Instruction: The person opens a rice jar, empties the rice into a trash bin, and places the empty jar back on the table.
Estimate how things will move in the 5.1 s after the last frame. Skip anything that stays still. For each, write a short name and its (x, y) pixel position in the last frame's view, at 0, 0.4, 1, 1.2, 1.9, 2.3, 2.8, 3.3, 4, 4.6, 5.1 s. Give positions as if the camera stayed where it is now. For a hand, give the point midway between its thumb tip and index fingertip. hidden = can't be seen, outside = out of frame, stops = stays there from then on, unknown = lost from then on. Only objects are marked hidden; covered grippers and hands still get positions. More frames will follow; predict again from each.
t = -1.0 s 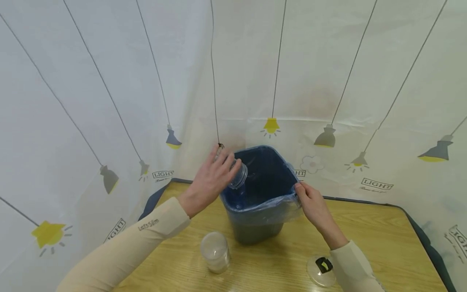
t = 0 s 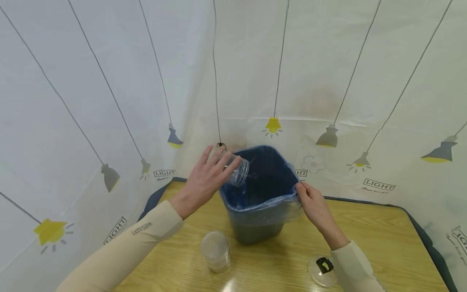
open clear plastic jar: (232, 166) (225, 167) (206, 173) (198, 180) (187, 203) (184, 210) (184, 215) (185, 220) stops
left hand: (230, 165) (226, 167) (208, 173) (201, 178) (192, 202) (190, 209) (188, 215) (186, 218) (180, 216) (201, 227) (213, 234)
right hand: (295, 187) (296, 188) (296, 188) (294, 187) (295, 188) (295, 187) (295, 188) (295, 182) (301, 186) (308, 193) (317, 207)

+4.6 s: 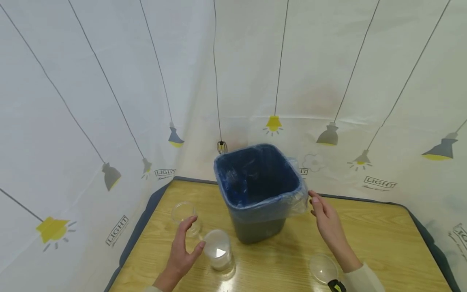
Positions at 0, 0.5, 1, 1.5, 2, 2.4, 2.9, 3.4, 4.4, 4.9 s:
clear plastic jar of rice with lid: (218, 250) (218, 250) (218, 251) (218, 250) (224, 255) (244, 256) (267, 259) (276, 257) (282, 250) (283, 249)
clear screw-on jar lid: (216, 243) (216, 243) (216, 243) (216, 244) (225, 251) (247, 253) (273, 257) (285, 254) (297, 245) (299, 244)
left hand: (202, 225) (215, 232) (215, 239) (222, 247) (229, 249) (247, 253) (267, 256) (274, 253) (281, 247) (283, 243)
right hand: (309, 191) (318, 205) (323, 220) (320, 223) (319, 223) (318, 222) (310, 228) (296, 234) (290, 231) (292, 226)

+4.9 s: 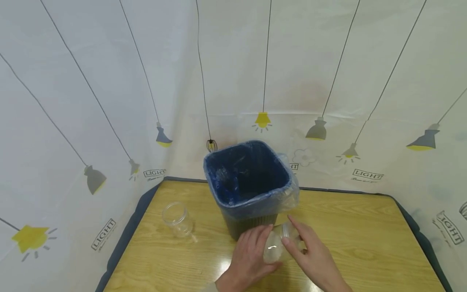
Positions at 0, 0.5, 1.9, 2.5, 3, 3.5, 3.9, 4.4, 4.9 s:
right hand: (283, 222) (282, 220) (279, 234) (285, 222) (280, 225) (279, 227) (278, 230) (277, 232) (280, 225)

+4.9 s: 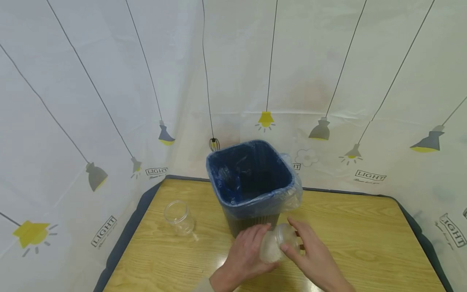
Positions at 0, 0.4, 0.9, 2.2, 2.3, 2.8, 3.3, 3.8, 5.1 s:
right hand: (282, 225) (280, 230) (279, 232) (281, 228) (281, 229) (280, 231) (280, 235) (280, 236) (282, 231)

